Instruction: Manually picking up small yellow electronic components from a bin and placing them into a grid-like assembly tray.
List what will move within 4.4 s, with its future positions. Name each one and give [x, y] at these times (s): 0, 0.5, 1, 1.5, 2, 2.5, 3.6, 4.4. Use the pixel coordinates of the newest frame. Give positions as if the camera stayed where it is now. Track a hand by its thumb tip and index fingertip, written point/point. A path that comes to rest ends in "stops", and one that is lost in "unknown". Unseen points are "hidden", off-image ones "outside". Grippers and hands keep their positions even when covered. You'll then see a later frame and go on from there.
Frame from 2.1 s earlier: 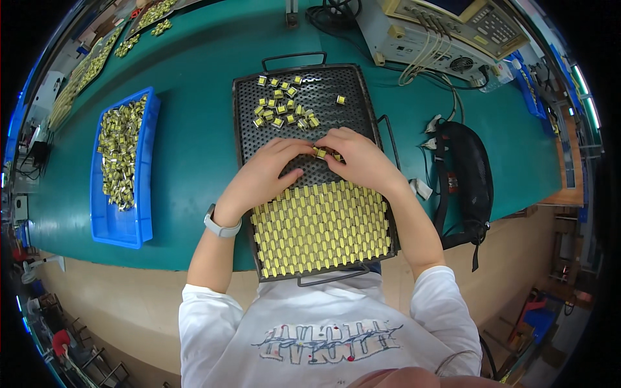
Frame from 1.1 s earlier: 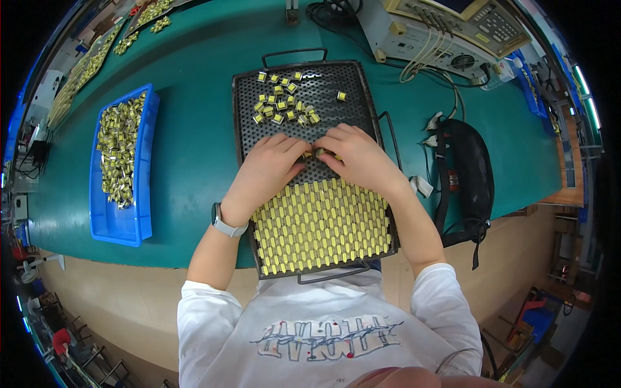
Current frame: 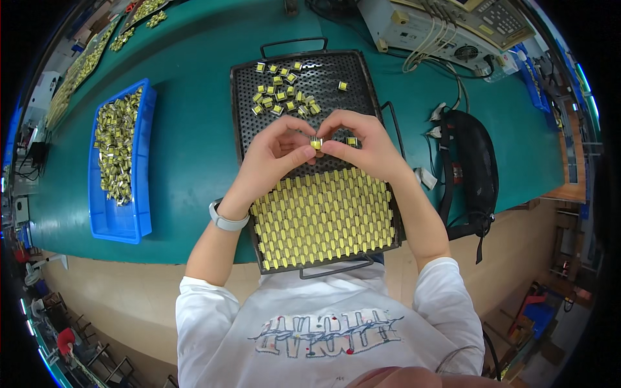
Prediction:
small yellow component: [316, 144] [317, 151] [317, 154] [327, 159] [370, 167] [371, 169] [370, 169] hidden
small yellow component: [352, 142] [352, 142] [352, 142] [352, 142] [352, 142] [352, 142] [352, 142] [334, 150]
left hand: [312, 148]/[311, 133] [311, 156]/[310, 139] [312, 158]/[310, 141] [320, 164]/[317, 132] [316, 162]/[320, 152] [307, 154]/[310, 144] [310, 153]/[313, 142] [324, 167]/[328, 140]
right hand: [323, 149]/[321, 138] [324, 162]/[319, 143] [324, 165]/[322, 147] [334, 168]/[327, 152] [377, 167]/[376, 163] [378, 162]/[374, 166] [375, 161]/[371, 161] [341, 150]/[337, 142]

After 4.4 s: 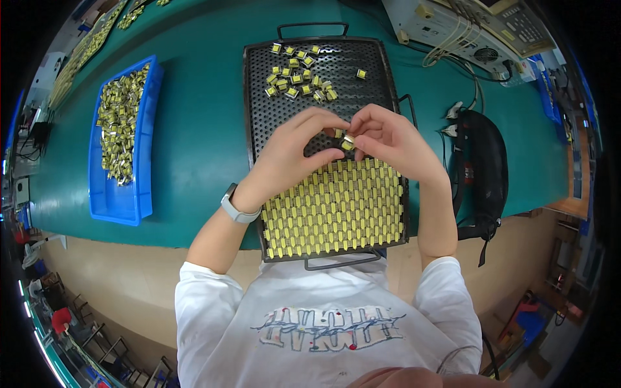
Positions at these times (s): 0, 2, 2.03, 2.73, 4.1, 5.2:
small yellow component: [349, 139] [347, 143] [353, 139] [391, 157] [382, 159] hidden
left hand: [337, 155]/[343, 128] [336, 155]/[333, 128] [336, 154]/[334, 128] [325, 138]/[331, 124] unknown
right hand: [356, 139]/[352, 130] [355, 161]/[347, 142] [360, 158]/[353, 139] [398, 160]/[393, 154] [470, 173]/[490, 159] [367, 147]/[358, 123]

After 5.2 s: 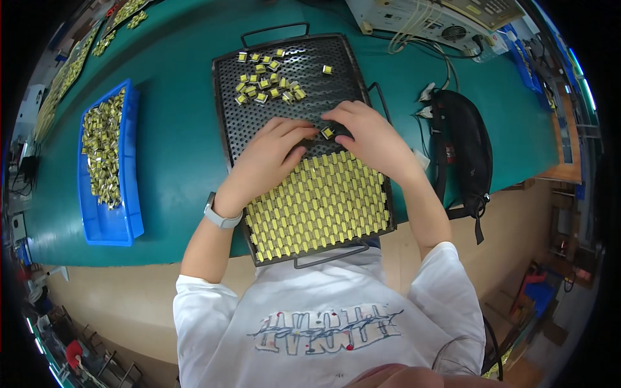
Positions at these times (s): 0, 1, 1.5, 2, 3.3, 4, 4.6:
small yellow component: [327, 133] [313, 147] [310, 149] [312, 148] [314, 154] [315, 156] [314, 137]
left hand: [301, 151]/[314, 132] [315, 158]/[311, 138] [312, 158]/[308, 141] [318, 159]/[310, 138] [316, 168]/[307, 143] [318, 172]/[311, 147] [309, 145]/[304, 123]
right hand: [341, 140]/[330, 118] [323, 153]/[318, 138] [319, 152]/[317, 141] [320, 145]/[317, 139] [322, 161]/[316, 144] [322, 165]/[321, 148] [322, 148]/[313, 128]

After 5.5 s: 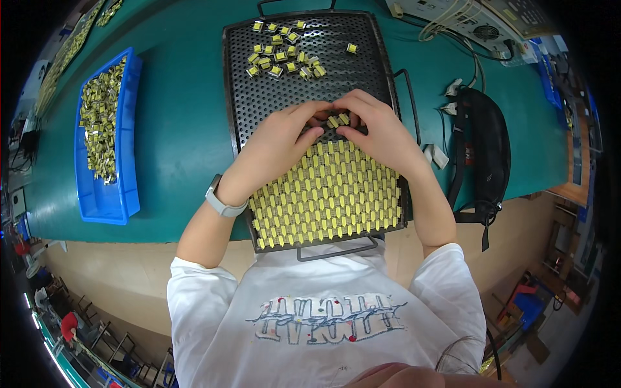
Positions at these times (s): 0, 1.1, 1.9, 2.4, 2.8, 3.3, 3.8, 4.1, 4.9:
small yellow component: [343, 119] hidden [389, 127] hidden hidden hidden hidden [394, 129] hidden
small yellow component: [333, 122] [375, 118] [376, 125] [376, 125] [376, 125] [382, 123] [381, 134] [385, 136] [385, 136]
bunch of small yellow components: [282, 52] [282, 52] [282, 52] [282, 52] [282, 52] [282, 52] [282, 52] [289, 54] [294, 72]
left hand: [319, 132]/[329, 107] [325, 130]/[339, 115] [324, 130]/[338, 116] [324, 131]/[337, 117] [325, 131]/[338, 118] [325, 130]/[337, 119] [322, 129]/[336, 116] [285, 74]/[282, 53] [286, 67]/[291, 51]
right hand: [342, 131]/[336, 111] [386, 122]/[386, 116] [396, 120]/[390, 119] [398, 124]/[391, 120] [388, 112]/[386, 109] [384, 114]/[383, 114] [384, 123]/[383, 122] [357, 89]/[354, 53] [314, 86]/[292, 56]

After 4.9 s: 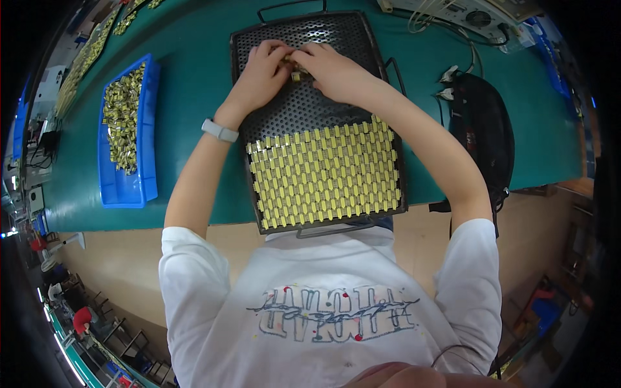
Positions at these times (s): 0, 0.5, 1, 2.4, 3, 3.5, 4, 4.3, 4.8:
bunch of small yellow components: [295, 70] [311, 89] [308, 85] [305, 79] stops
small yellow component: hidden hidden hidden [314, 106] [314, 117] [314, 120] [313, 120] [316, 124] [315, 114]
left hand: [287, 66]/[291, 51] [300, 112]/[306, 87] [295, 108]/[297, 93] [306, 114]/[309, 93] [309, 122]/[309, 105] [308, 125]/[311, 109] [308, 126]/[309, 110] [310, 128]/[310, 111] [309, 119]/[313, 104]
right hand: [315, 82]/[292, 56] [345, 104]/[337, 82] [343, 99]/[337, 86] [323, 112]/[319, 96] [322, 123]/[318, 109] [323, 126]/[317, 110] [322, 127]/[315, 109] [324, 132]/[319, 115] [325, 126]/[321, 109]

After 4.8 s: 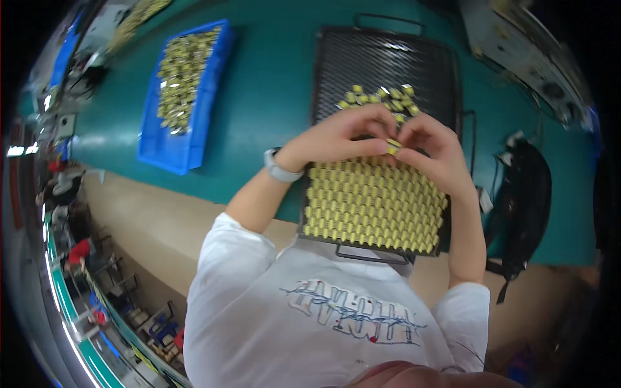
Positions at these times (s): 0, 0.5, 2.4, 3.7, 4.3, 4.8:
small yellow component: [393, 146] [396, 150] [443, 112] hidden [426, 169] [426, 169]
left hand: [386, 150]/[393, 136] [376, 149]/[380, 119] [351, 93]/[362, 89] [360, 102]/[370, 104] [363, 106]/[374, 109] [368, 116]/[387, 109]
right hand: [398, 161]/[400, 144] [400, 156]/[394, 136] [440, 119]/[448, 111] [431, 151]/[430, 150] [432, 153]/[432, 155] [428, 144]/[429, 139]

